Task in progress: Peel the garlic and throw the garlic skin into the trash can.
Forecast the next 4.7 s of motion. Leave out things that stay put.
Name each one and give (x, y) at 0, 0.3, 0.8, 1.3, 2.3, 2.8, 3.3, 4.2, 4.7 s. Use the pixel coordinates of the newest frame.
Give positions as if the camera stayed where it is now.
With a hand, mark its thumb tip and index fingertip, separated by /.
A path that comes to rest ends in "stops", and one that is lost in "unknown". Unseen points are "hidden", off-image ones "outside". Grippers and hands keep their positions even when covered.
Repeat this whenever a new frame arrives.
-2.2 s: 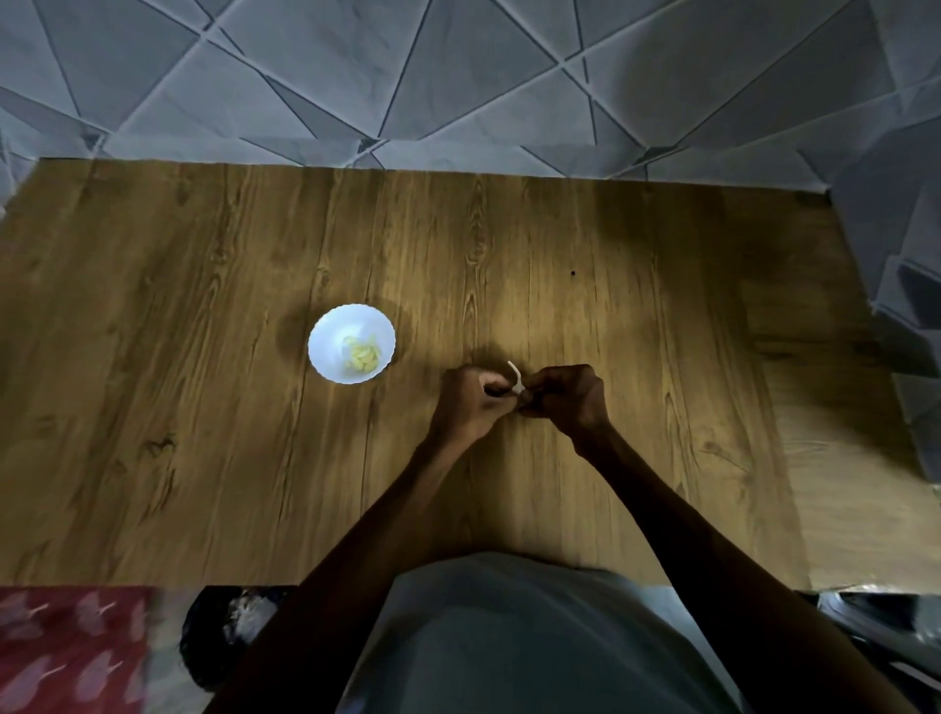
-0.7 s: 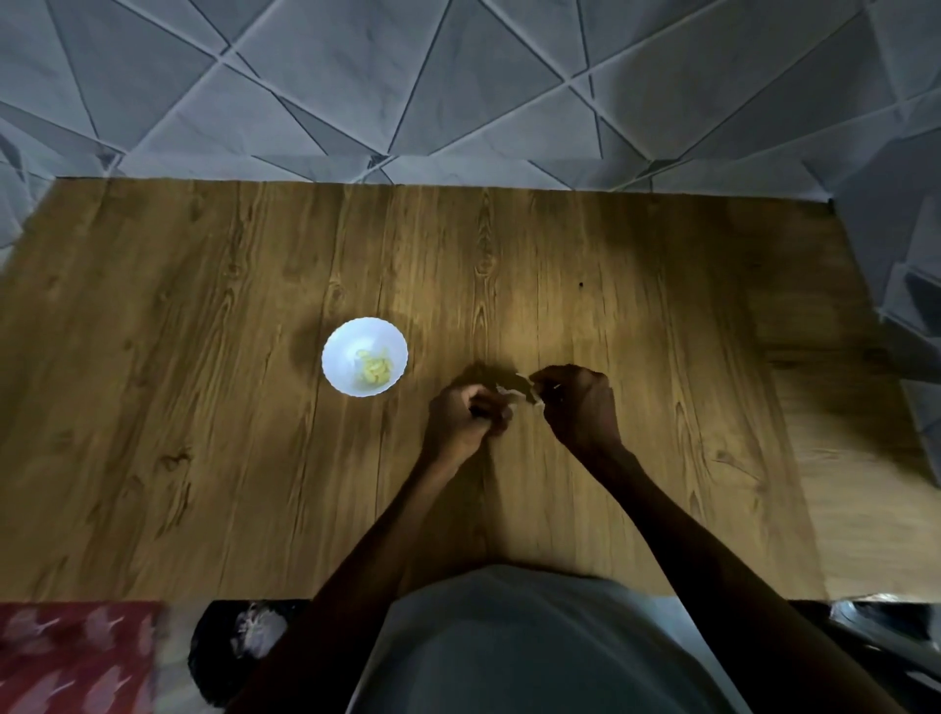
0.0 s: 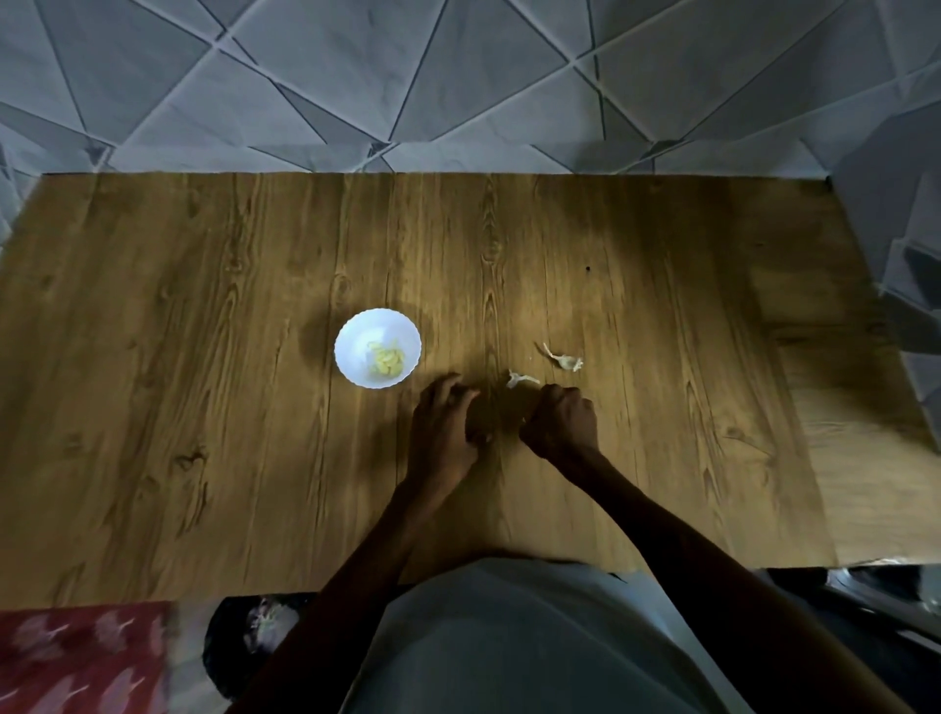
small garlic clove: hidden (509, 414) (506, 406) (507, 392) (497, 392) (507, 386) stops
left hand: (485, 435)/(476, 391) (512, 416)/(513, 406) (502, 402)/(510, 399) (502, 388)/(510, 386) (496, 396)/(495, 385) (503, 387)/(504, 374) (495, 386)/(502, 380) (505, 385)/(504, 362) (500, 382)/(503, 381)
right hand: (526, 421)/(537, 402) (528, 412)/(529, 414) (525, 409)/(518, 401) (526, 396)/(515, 396) (521, 388)/(521, 395) (521, 384)/(509, 381) (512, 375)/(512, 365) (513, 388)/(512, 382) (527, 388)/(519, 381)

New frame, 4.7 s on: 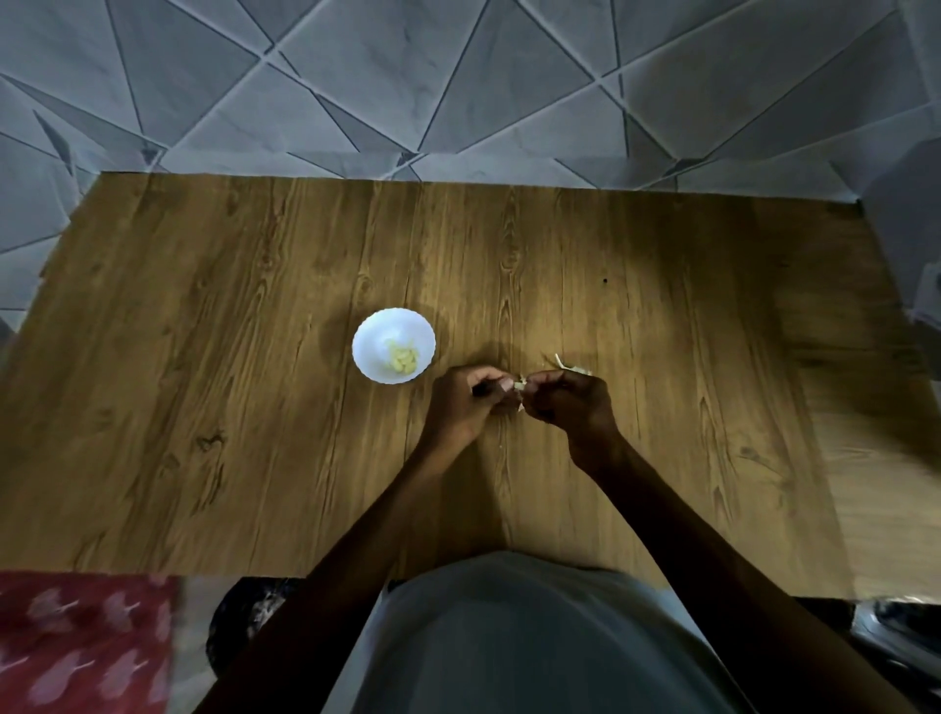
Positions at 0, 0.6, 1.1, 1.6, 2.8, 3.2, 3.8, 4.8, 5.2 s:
small garlic clove: (518, 386) (522, 388) (517, 391) (466, 389) stops
bunch of papery garlic skins: hidden hidden hidden hidden hidden (469, 433) (434, 435) (452, 460) (456, 468)
left hand: (510, 384)/(513, 383) (518, 396)/(512, 378) (518, 401)/(493, 384) (458, 397)/(466, 390) (452, 403)/(472, 398) (466, 398)/(474, 398) (430, 407)/(448, 402) (448, 431)/(467, 426) (449, 441)/(469, 435)
right hand: (537, 391)/(529, 384) (536, 384)/(539, 388) (532, 388)/(523, 392) (517, 386)/(503, 368) (506, 406)/(499, 412) (495, 407)/(480, 404) (493, 461)/(491, 443) (544, 480)/(527, 463) (548, 463)/(541, 447)

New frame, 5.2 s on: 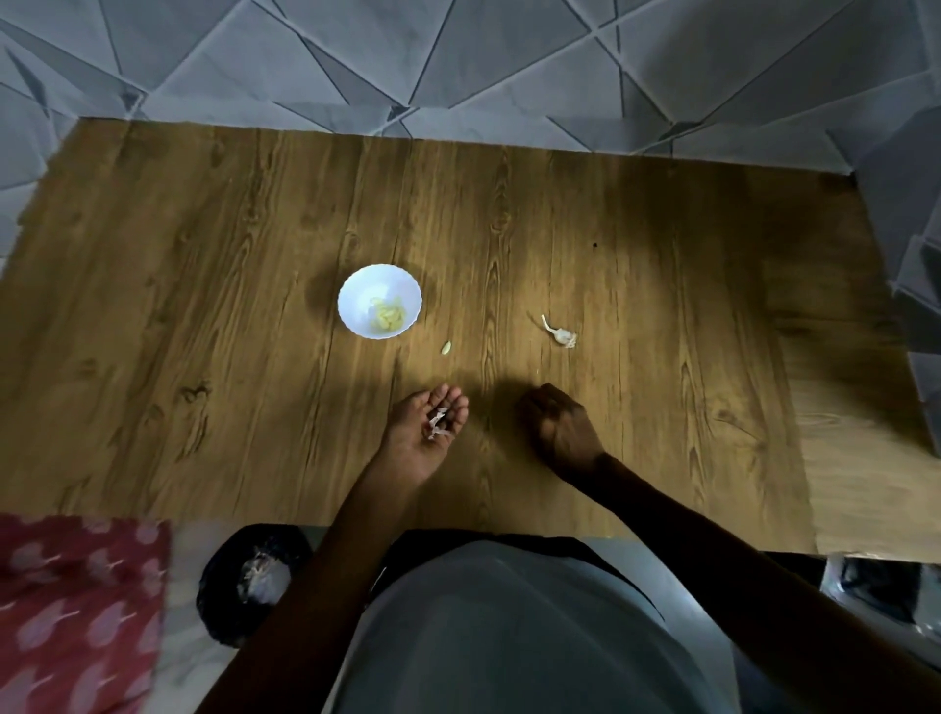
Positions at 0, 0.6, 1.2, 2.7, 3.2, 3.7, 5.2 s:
bunch of papery garlic skins: (438, 423) (467, 413) (424, 419) (442, 432) (436, 441) (326, 501) (175, 624)
left hand: (432, 397)/(452, 391) (464, 385)/(472, 381) (418, 393)/(433, 381) (435, 405)/(451, 394) (427, 414)/(445, 405) (333, 473)/(325, 480) (153, 635)/(174, 614)
right hand: (529, 422)/(524, 406) (530, 378)/(510, 370) (532, 444)/(520, 434) (528, 431)/(518, 425) (520, 429)/(517, 413) (307, 504)/(305, 514) (184, 609)/(191, 607)

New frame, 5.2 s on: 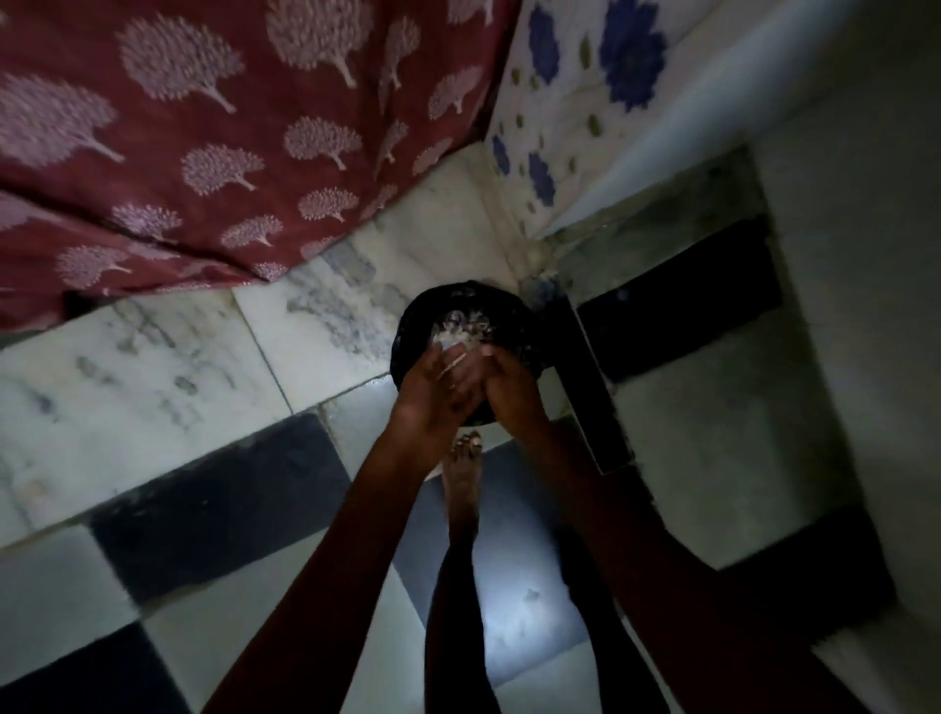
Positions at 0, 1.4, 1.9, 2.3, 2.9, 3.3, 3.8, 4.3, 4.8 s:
left hand: (441, 348)/(468, 349) outside outside outside outside outside outside outside outside
right hand: (479, 358)/(473, 355) outside outside outside outside outside outside outside outside

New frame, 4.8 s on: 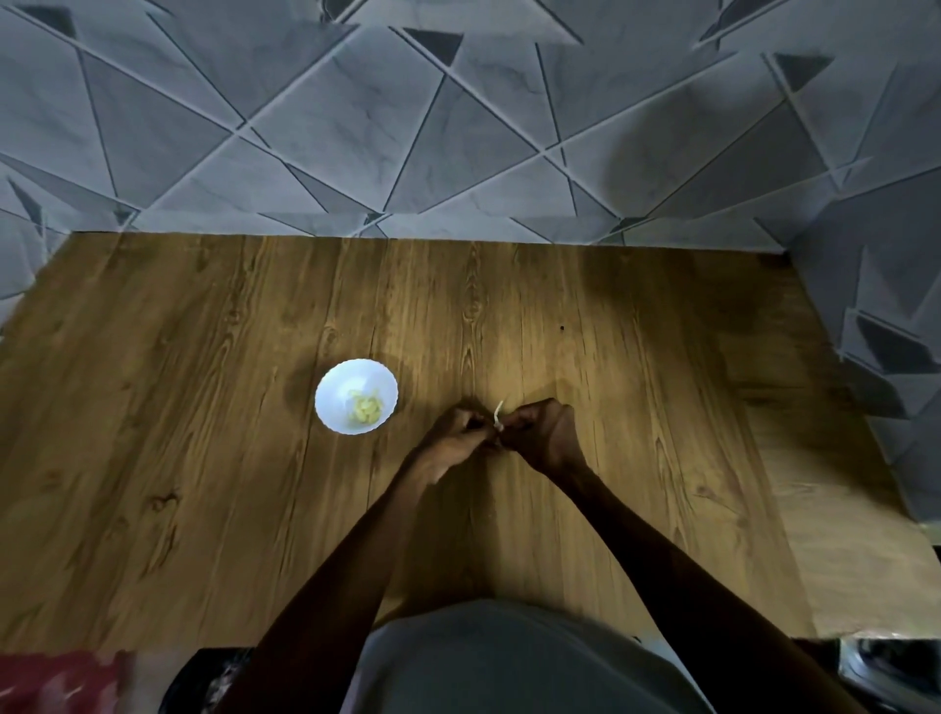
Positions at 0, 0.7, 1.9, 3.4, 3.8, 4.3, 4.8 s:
left hand: (499, 428)/(500, 430) (503, 431)/(496, 430) (475, 469)/(479, 440) (460, 457)/(467, 457) (467, 451)/(475, 455) stops
right hand: (498, 428)/(498, 431) (506, 431)/(507, 426) (494, 450)/(493, 450) (487, 458)/(481, 460) (489, 447)/(484, 449) (485, 443)/(483, 444) (494, 454)/(489, 456)

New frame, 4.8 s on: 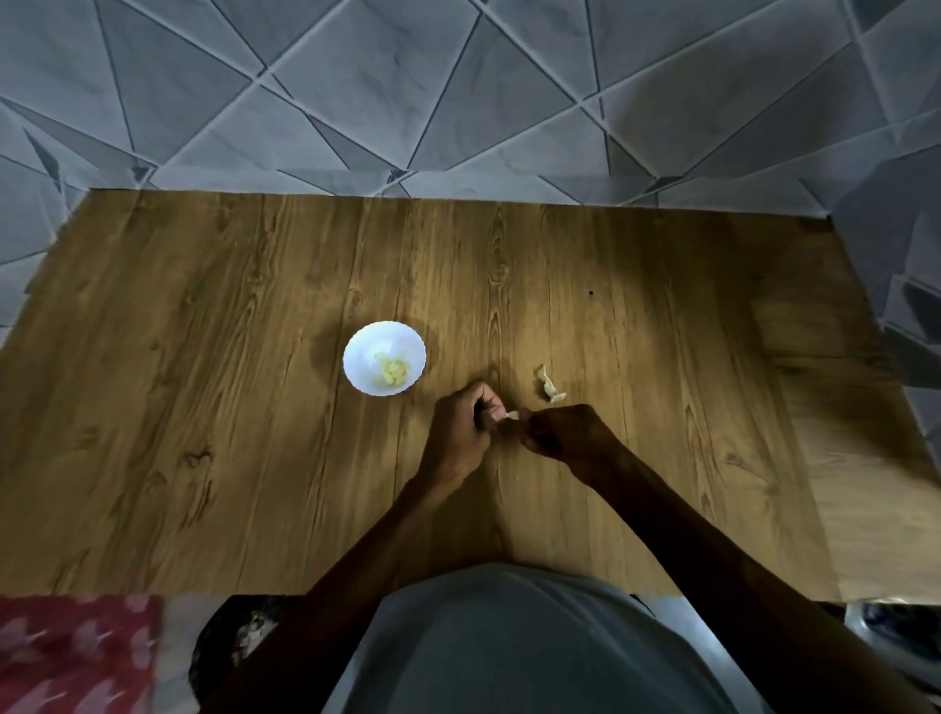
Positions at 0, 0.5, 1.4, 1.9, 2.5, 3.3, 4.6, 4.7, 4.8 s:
small garlic clove: (510, 415) (508, 420) (505, 420) (510, 419) (511, 422) (494, 405) (485, 390) stops
left hand: (498, 411)/(501, 417) (505, 418)/(511, 416) (501, 429)/(501, 415) (502, 425)/(506, 416) (499, 423)/(504, 411) (482, 418)/(487, 412) (431, 426)/(444, 417) stops
right hand: (525, 418)/(518, 419) (527, 425)/(523, 423) (539, 430)/(528, 419) (520, 412)/(519, 414) (530, 413)/(523, 418) (500, 403)/(495, 399) (475, 451)/(469, 444) (469, 460)/(456, 451) (490, 462)/(480, 448)

